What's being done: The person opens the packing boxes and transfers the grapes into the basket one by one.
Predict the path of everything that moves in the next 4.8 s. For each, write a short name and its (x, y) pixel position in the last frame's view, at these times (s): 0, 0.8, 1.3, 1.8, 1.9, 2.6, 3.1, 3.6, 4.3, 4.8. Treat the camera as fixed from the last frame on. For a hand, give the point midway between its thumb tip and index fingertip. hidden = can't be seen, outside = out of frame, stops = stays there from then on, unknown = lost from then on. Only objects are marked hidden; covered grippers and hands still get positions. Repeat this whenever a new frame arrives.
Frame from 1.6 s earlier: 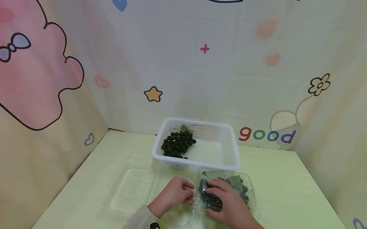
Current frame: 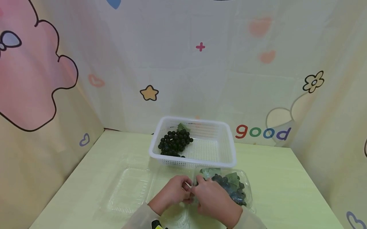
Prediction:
clear plastic clamshell box: (222, 190) (222, 189) (221, 189) (221, 190) (222, 190) (229, 195) (240, 194) (249, 189) (260, 184) (263, 180)
bunch of dark grapes with leaves: (225, 190) (225, 190) (225, 190) (223, 192) (223, 192) (231, 199) (242, 197) (252, 194) (260, 190) (262, 189)
left hand: (194, 187) (195, 187) (194, 187) (194, 188) (195, 189) (206, 196) (219, 198) (231, 195) (239, 190) (242, 188)
right hand: (198, 193) (210, 192) (234, 195) (237, 195) (237, 195) (250, 191) (261, 184) (266, 178) (273, 169) (276, 162)

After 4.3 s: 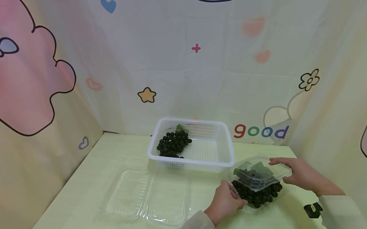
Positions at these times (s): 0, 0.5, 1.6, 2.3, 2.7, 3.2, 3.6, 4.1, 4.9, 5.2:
clear plastic clamshell box: (259, 183) (262, 179) (261, 176) (256, 188) (254, 193) (254, 193) (253, 195) (248, 201) (239, 204) (235, 205)
bunch of dark grapes with leaves: (257, 188) (260, 188) (258, 189) (249, 198) (246, 200) (245, 200) (245, 200) (237, 203) (223, 201) (219, 201)
left hand: (238, 189) (241, 187) (231, 181) (218, 181) (216, 180) (215, 183) (217, 197) (211, 187) (203, 183) (199, 182)
right hand: (271, 168) (275, 160) (283, 144) (280, 163) (276, 174) (274, 164) (250, 178) (248, 187) (240, 192) (237, 192)

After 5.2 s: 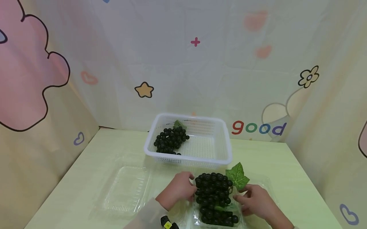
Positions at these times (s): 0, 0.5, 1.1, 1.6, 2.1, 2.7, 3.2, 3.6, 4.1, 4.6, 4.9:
bunch of dark grapes with leaves: (216, 198) (213, 198) (213, 198) (213, 198) (211, 197) (210, 195) (210, 194) (209, 193) (210, 192) (210, 192) (213, 190)
right hand: (233, 189) (233, 184) (222, 183) (216, 182) (207, 181) (203, 178) (202, 178) (203, 179) (205, 179) (207, 178) (210, 174)

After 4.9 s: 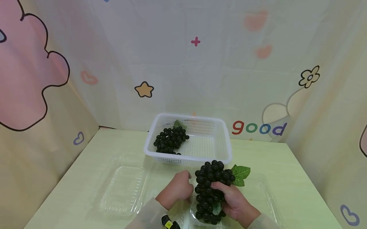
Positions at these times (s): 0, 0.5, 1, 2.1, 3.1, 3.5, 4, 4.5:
bunch of dark grapes with leaves: (213, 190) (217, 179) (217, 164) (220, 120) (209, 134) (207, 137) (203, 140) (200, 141)
right hand: (210, 175) (215, 166) (218, 151) (219, 110) (210, 125) (209, 129) (206, 132) (205, 133)

